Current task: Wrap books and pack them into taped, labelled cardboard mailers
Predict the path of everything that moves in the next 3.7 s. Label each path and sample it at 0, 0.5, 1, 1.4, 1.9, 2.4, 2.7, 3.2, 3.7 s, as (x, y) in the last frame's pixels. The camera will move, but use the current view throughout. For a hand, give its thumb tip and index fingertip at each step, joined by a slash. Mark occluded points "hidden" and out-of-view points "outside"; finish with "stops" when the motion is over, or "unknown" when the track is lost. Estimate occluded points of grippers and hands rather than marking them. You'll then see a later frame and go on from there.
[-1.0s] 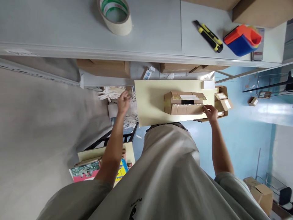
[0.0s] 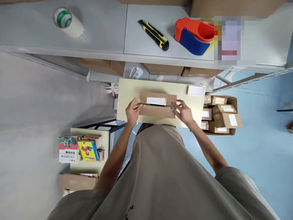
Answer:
orange and blue tape dispenser: (195, 35) (195, 35) (195, 35) (194, 39) (158, 106) (148, 118) (147, 121) (143, 123) (135, 107)
left hand: (142, 102)/(138, 98) (139, 102)/(139, 101) (147, 77)/(150, 73) (155, 82)/(158, 79) (151, 118)/(150, 116) (132, 109)/(142, 109) (136, 115)/(139, 114) (129, 112)/(133, 114) (138, 101)/(138, 105)
right hand: (173, 108)/(171, 103) (173, 105)/(171, 106) (195, 48)/(205, 34) (180, 50)/(193, 47) (149, 114)/(154, 111) (147, 127)/(155, 121) (148, 129)/(153, 117) (139, 126)/(157, 127) (130, 109)/(151, 111)

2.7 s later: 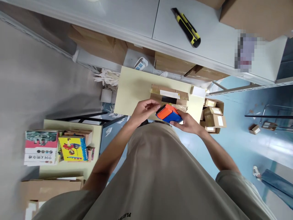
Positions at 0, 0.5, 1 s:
orange and blue tape dispenser: (169, 114) (166, 116) (163, 98)
left hand: (163, 106)/(159, 107) (144, 103)/(144, 107) (148, 94)/(146, 98)
right hand: (169, 122)/(169, 112) (161, 119)/(177, 121) (157, 100)/(177, 104)

